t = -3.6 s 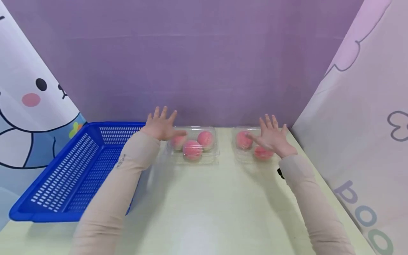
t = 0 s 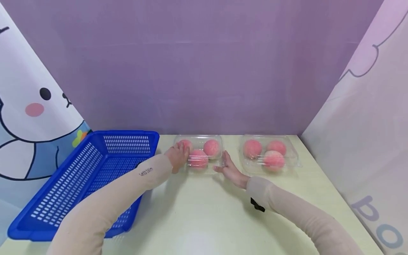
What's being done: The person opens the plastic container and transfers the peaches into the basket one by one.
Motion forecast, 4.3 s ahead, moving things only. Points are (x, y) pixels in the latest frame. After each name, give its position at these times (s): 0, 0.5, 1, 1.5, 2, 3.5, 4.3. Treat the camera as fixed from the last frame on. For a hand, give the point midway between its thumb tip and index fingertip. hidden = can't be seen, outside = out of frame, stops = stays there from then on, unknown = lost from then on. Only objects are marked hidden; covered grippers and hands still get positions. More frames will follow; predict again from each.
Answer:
left hand: (182, 155) (182, 154) (198, 156) (213, 156) (215, 156) (210, 154) (201, 151)

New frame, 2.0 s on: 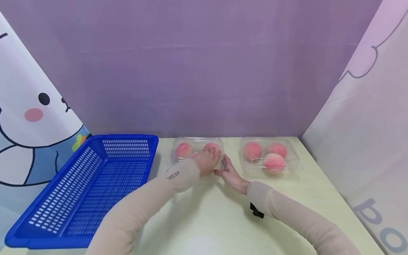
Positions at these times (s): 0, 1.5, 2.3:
left hand: (215, 158) (210, 157) (201, 154)

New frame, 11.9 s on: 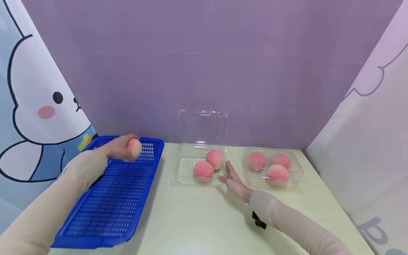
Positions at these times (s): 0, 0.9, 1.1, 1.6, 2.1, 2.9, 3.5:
pink peach: (133, 148) (118, 157) (119, 160) (121, 163) (119, 164) stops
left hand: (137, 149) (120, 158) (121, 161) (122, 164) (120, 164) (120, 162) (120, 154)

